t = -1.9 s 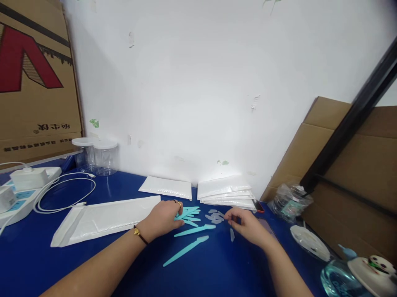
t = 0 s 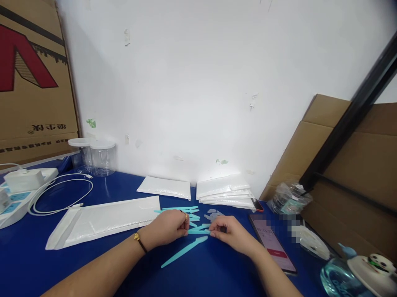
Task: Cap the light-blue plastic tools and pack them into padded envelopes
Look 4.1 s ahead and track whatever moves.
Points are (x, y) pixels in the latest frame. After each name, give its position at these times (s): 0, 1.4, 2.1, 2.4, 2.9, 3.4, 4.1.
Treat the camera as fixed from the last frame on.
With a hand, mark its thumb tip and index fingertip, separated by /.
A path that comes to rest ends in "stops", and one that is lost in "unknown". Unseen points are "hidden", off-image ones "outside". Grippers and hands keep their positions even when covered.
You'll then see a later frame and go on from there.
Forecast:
light-blue plastic tool: (191, 232) (199, 246) stops
clear plastic cap: (208, 233) (218, 254) stops
clear plastic cap: hidden (206, 222) (204, 230) (202, 231) stops
left hand: (186, 232)/(186, 233) (183, 226)/(184, 230) (183, 228)/(186, 230) (186, 229)/(187, 229) (186, 231)/(187, 232) (180, 218)/(181, 218) (182, 221)/(183, 224)
right hand: (211, 233)/(211, 234) (210, 223)/(209, 224) (209, 235)/(208, 230) (204, 236)/(206, 231) (203, 235)/(202, 231) (221, 226)/(219, 225) (222, 226)/(215, 223)

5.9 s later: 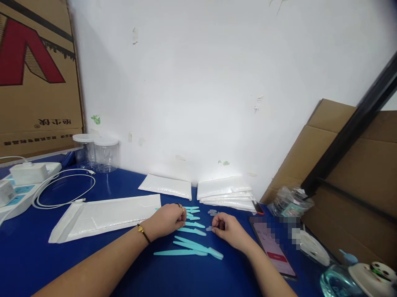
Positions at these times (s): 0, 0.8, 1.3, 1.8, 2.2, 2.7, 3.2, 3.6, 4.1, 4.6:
light-blue plastic tool: (188, 224) (188, 224) (189, 224) (193, 236) stops
light-blue plastic tool: hidden hidden hidden (186, 218) (187, 223) (191, 225) (189, 228) stops
light-blue plastic tool: hidden hidden hidden hidden hidden hidden (183, 211) (183, 217) (189, 219) (188, 219)
clear plastic cap: (209, 229) (206, 227) (202, 226) (210, 241) (210, 241) (210, 241) hidden hidden hidden hidden
clear plastic cap: hidden hidden hidden (213, 225) (208, 226) (202, 228) stops
clear plastic cap: hidden hidden hidden hidden hidden hidden (218, 214) (212, 221) (205, 222) (205, 223)
left hand: (182, 224)/(183, 224) (183, 223)/(183, 224) (184, 224)/(185, 226) (186, 223)/(187, 219) (185, 222)/(184, 223) (188, 225)/(188, 227) (183, 216)/(185, 213) (181, 217)/(181, 218) (184, 219)/(187, 220) (183, 218)/(187, 221)
right hand: (216, 231)/(215, 229) (214, 229)/(212, 230) (207, 227)/(205, 230) (220, 225)/(212, 221) (215, 227)/(213, 229) (208, 229)/(206, 230) (223, 216)/(218, 213) (217, 222)/(214, 223) (212, 224)/(208, 225) (212, 225)/(209, 226)

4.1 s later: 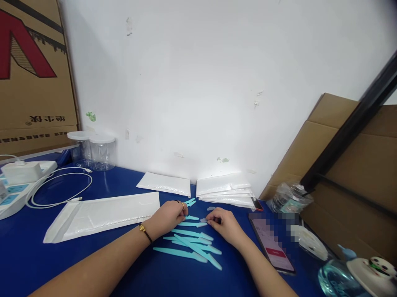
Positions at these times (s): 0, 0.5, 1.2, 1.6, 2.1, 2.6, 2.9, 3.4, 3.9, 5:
light-blue plastic tool: hidden hidden hidden hidden (182, 207) (187, 207) (188, 208) (189, 210) stops
clear plastic cap: hidden hidden hidden hidden (217, 214) (212, 209) (211, 209) (211, 210) (209, 214) (209, 213)
left hand: (183, 217)/(186, 218) (182, 216)/(186, 218) (186, 221)/(191, 225) (187, 216)/(188, 213) (175, 207)/(175, 210) (183, 204)/(181, 210) (183, 205)/(180, 210) (185, 207)/(182, 212) (189, 208)/(183, 213) (192, 208)/(183, 213)
right hand: (211, 221)/(207, 222) (212, 222)/(208, 223) (210, 222)/(205, 224) (216, 213)/(211, 213) (223, 216)/(221, 217) (219, 211)/(218, 213) (219, 212)/(218, 213) (222, 213)/(217, 216) (219, 216)/(214, 221) (220, 216)/(216, 221)

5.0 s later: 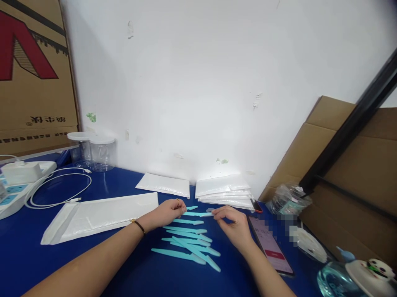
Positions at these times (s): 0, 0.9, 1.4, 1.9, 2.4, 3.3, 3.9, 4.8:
light-blue plastic tool: (187, 208) (183, 214) (187, 206) (190, 211) (189, 211) (190, 213) (190, 213) (192, 217)
clear plastic cap: (208, 214) (202, 222) (202, 222) (202, 222) hidden hidden hidden hidden
clear plastic cap: (210, 210) (210, 222) (210, 219) (209, 219) (211, 210) (214, 208) (211, 209) (202, 217)
left hand: (190, 210)/(182, 214) (177, 211)/(177, 214) (184, 205)/(185, 208) (189, 208)/(186, 217) (188, 208)/(184, 218) (189, 209)/(183, 219) (188, 209)/(182, 220) (191, 213)/(187, 223)
right hand: (219, 217)/(215, 222) (218, 226)/(211, 222) (214, 219)/(211, 221) (211, 220)/(207, 219) (214, 214)/(214, 211) (213, 214)/(211, 209) (216, 210)/(212, 209) (208, 220)/(202, 216)

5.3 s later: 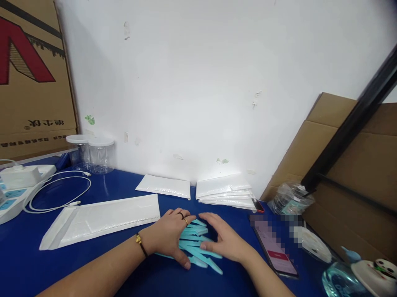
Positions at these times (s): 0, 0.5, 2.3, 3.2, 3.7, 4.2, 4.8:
bunch of light-blue plastic tools: (192, 242) (195, 237) (196, 230) (191, 228) (190, 234) (191, 233) (222, 214)
left hand: (191, 266)/(198, 219) (185, 241)/(191, 232) (197, 238)/(201, 238) (198, 231)/(199, 231) (211, 239)/(203, 239) (213, 249)/(212, 246) (203, 225)/(207, 212)
right hand: (201, 250)/(199, 216) (206, 248)/(196, 236) (207, 253)/(210, 211) (193, 253)/(196, 214) (192, 252)/(192, 222) (191, 245)/(188, 234) (210, 212)/(212, 224)

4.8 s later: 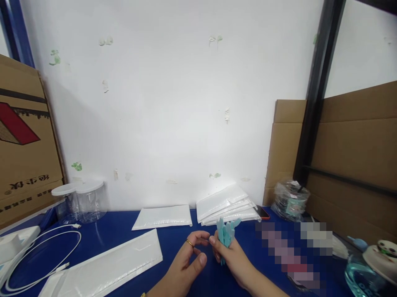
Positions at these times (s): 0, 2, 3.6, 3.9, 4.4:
white padded envelope: (104, 267) (171, 228) (208, 253) (211, 245) (187, 235)
bunch of light-blue plastic tools: (225, 235) (229, 275) hidden (269, 231) (221, 179)
left hand: (205, 255)/(209, 237) (154, 213)/(158, 214) (186, 229)/(191, 240) (187, 230)/(200, 244) (186, 236)/(170, 217)
right hand: (211, 236)/(217, 250) (209, 278)/(211, 288) unknown

